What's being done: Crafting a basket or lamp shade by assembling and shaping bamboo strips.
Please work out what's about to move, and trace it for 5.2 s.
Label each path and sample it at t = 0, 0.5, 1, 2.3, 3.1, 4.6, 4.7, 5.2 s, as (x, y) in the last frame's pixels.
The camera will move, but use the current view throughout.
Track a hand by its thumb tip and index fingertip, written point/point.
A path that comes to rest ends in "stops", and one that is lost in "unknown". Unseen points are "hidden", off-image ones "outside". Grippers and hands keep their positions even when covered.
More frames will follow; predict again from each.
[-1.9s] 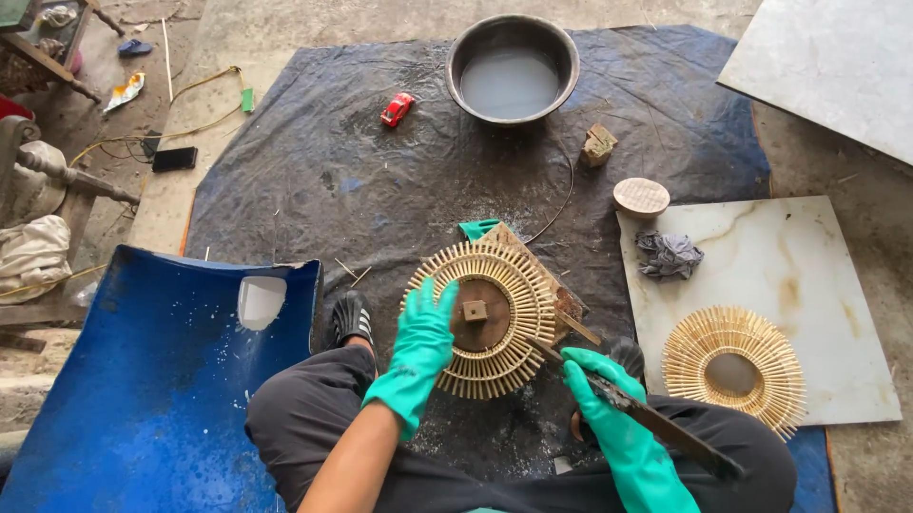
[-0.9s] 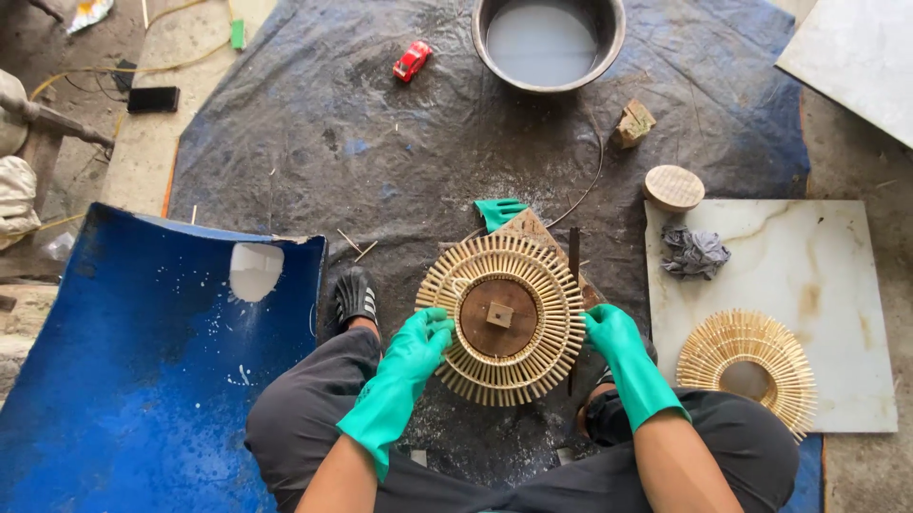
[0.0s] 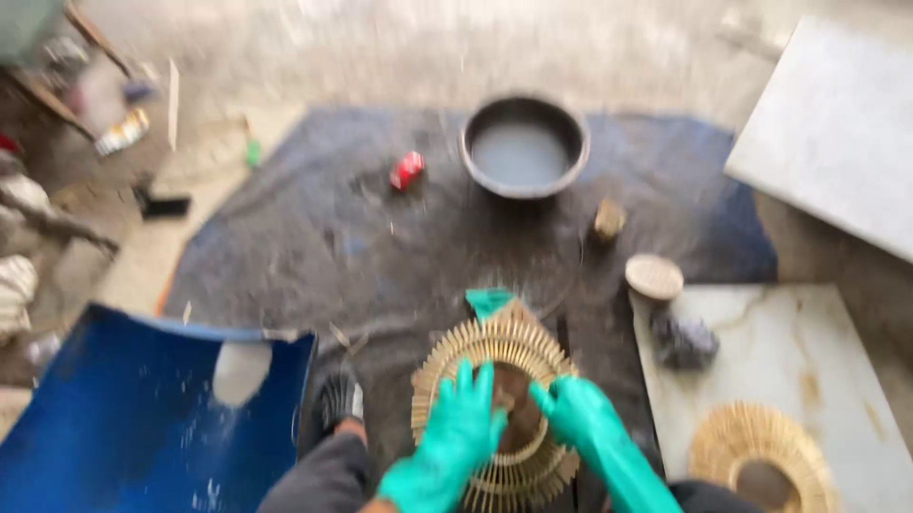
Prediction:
round bamboo spoke frame: (496, 413) (488, 345) hidden (494, 387) (481, 380) (491, 395) (485, 391) (486, 390)
long flat metal file: (565, 349) (565, 349) (565, 349) (565, 349) (565, 349) (565, 349) (565, 349) (585, 373)
brown wooden disc mold: (504, 409) (485, 351) hidden (495, 383) stops
right hand: (534, 380)/(556, 404) (564, 314)/(563, 323) (567, 337)/(577, 326) (558, 371)/(565, 377) (583, 352)/(601, 349) (598, 388)/(607, 399) (578, 417)/(596, 426) (579, 415)/(581, 429)

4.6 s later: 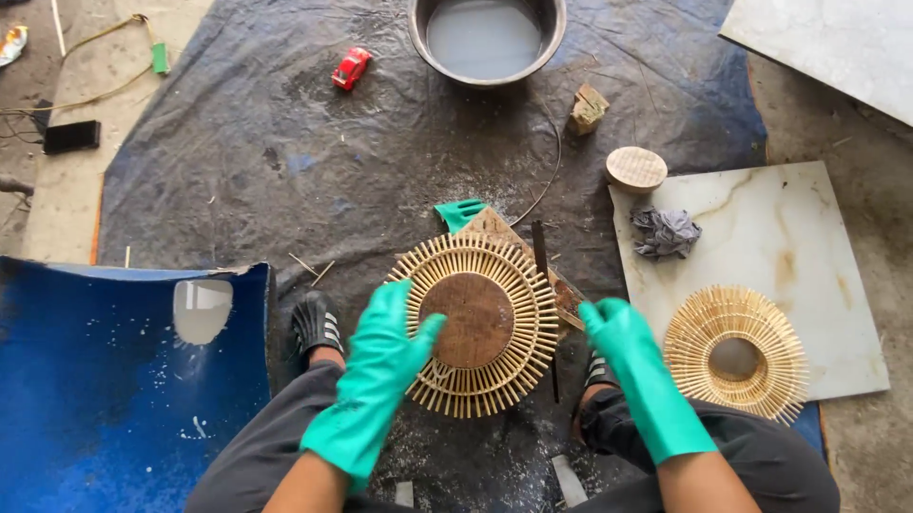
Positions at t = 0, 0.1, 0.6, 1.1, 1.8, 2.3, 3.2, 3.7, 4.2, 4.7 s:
round bamboo spoke frame: (471, 325) (464, 322) (465, 320) (467, 315) (470, 312) stops
long flat metal file: (546, 306) (546, 306) (567, 306) (911, 401) (621, 441) (625, 423) (612, 426) (619, 415) (611, 420) (599, 433)
brown wooden disc mold: (466, 321) (465, 317) (465, 316) (467, 308) (472, 304) stops
left hand: (437, 320)/(399, 282) (472, 331)/(435, 281) (477, 349)/(459, 286) (486, 347)/(476, 286) (490, 342)/(479, 282) (490, 340)/(477, 282) (486, 351)/(486, 295) (489, 347)/(485, 285) (487, 346)/(484, 285) (478, 350)/(490, 292)
right hand: (579, 309)/(587, 318) (558, 336)/(576, 343) (560, 336)/(562, 348) (810, 382)/(789, 329) (588, 417)/(579, 392) (591, 417)/(584, 394) (578, 422)/(571, 398) (584, 413)/(580, 392) stops

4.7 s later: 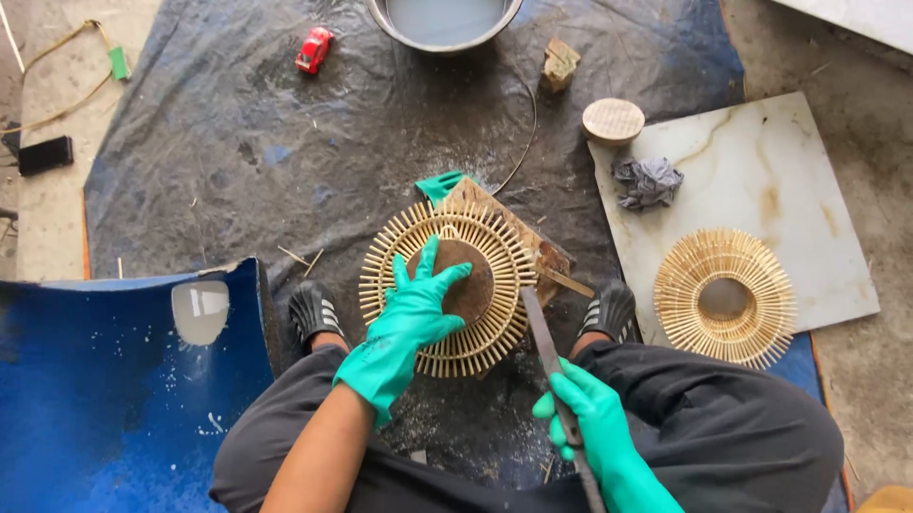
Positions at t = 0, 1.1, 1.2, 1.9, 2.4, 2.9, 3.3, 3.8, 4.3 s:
long flat metal file: (562, 399) (575, 403) (572, 397) (576, 398) (608, 407) (637, 424) (637, 414) (626, 366) (589, 390)
left hand: (462, 332)/(469, 272) (461, 333)/(467, 273) (464, 330)/(470, 274) (454, 328)/(475, 283) (461, 328)/(462, 266) (469, 330)/(463, 267) (470, 334)/(468, 272) (482, 329)/(457, 266) (474, 335)/(461, 270)
right hand: (569, 381)/(561, 362) (567, 389)/(565, 371) (569, 384)/(570, 367) (570, 382)/(564, 370) (592, 381)/(588, 354) (558, 383)/(541, 349) (564, 385)/(555, 346) (615, 344)/(593, 337) (582, 382)/(585, 359)

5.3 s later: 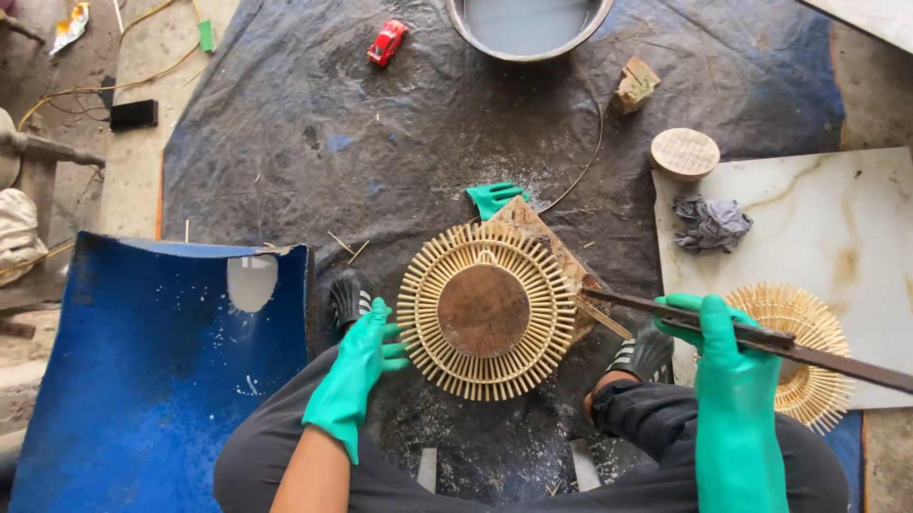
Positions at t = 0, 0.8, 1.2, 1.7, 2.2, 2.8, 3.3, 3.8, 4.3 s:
round bamboo spoke frame: (485, 312) (479, 297) (480, 296) (481, 294) (483, 291) (473, 292) (477, 295) (479, 303) (603, 319)
long flat metal file: (749, 339) (664, 380) (652, 380) (667, 377) (710, 365) (659, 347) (682, 342) (541, 310) (565, 426)
brown wooden disc mold: (484, 311) (477, 296) (479, 293) (479, 293) (478, 288) (473, 289) (474, 292) (486, 294) (582, 313)
left hand: (381, 302)/(390, 310) (496, 319)/(451, 261) (499, 323)/(474, 259) (501, 324)/(477, 259) (467, 304)/(434, 256) (484, 324)/(467, 262) (452, 314)/(432, 266) (392, 285)/(415, 295) (598, 360)/(584, 294)
right hand: (649, 321)/(631, 320) (589, 348)/(583, 330) (581, 353)/(577, 333) (590, 340)/(586, 319) (621, 324)/(609, 313) (584, 321)/(582, 310) (603, 320)/(593, 318) (514, 298)/(519, 271) (631, 313)/(613, 294)

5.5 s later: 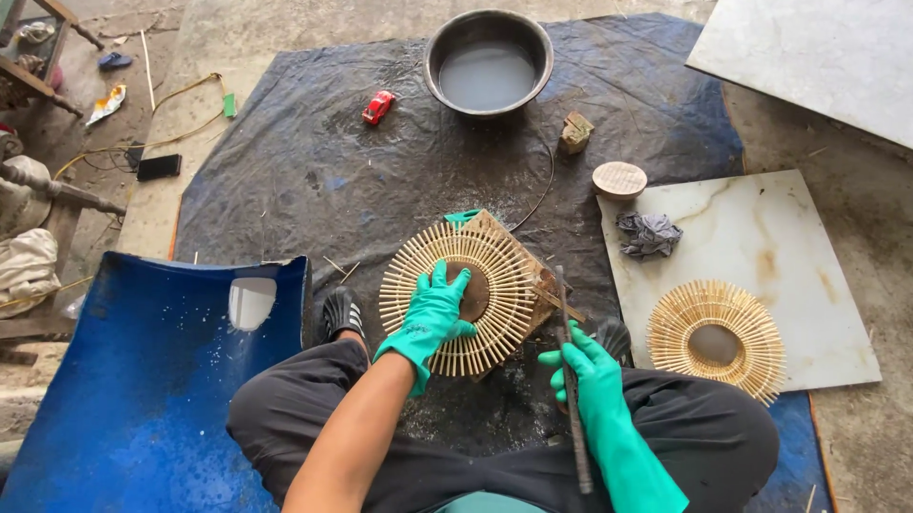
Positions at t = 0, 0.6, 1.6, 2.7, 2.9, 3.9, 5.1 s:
left hand: (470, 337)/(464, 272) (473, 326)/(469, 272) (474, 316)/(439, 274) (472, 318)/(444, 270) (470, 317)/(447, 265) (467, 314)/(460, 260) (474, 311)/(475, 265)

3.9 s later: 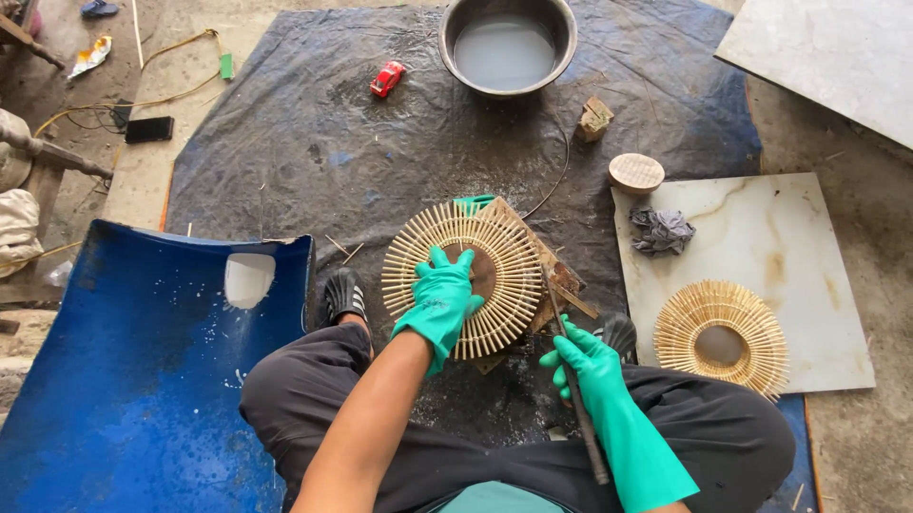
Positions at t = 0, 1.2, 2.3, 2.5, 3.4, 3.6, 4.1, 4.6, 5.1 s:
left hand: (475, 310)/(470, 253) (482, 307)/(486, 260) (475, 307)/(471, 251) (481, 299)/(472, 251) (488, 305)/(482, 261) (488, 307)/(485, 263) (478, 311)/(492, 265) (473, 314)/(496, 269) (489, 310)/(497, 282)

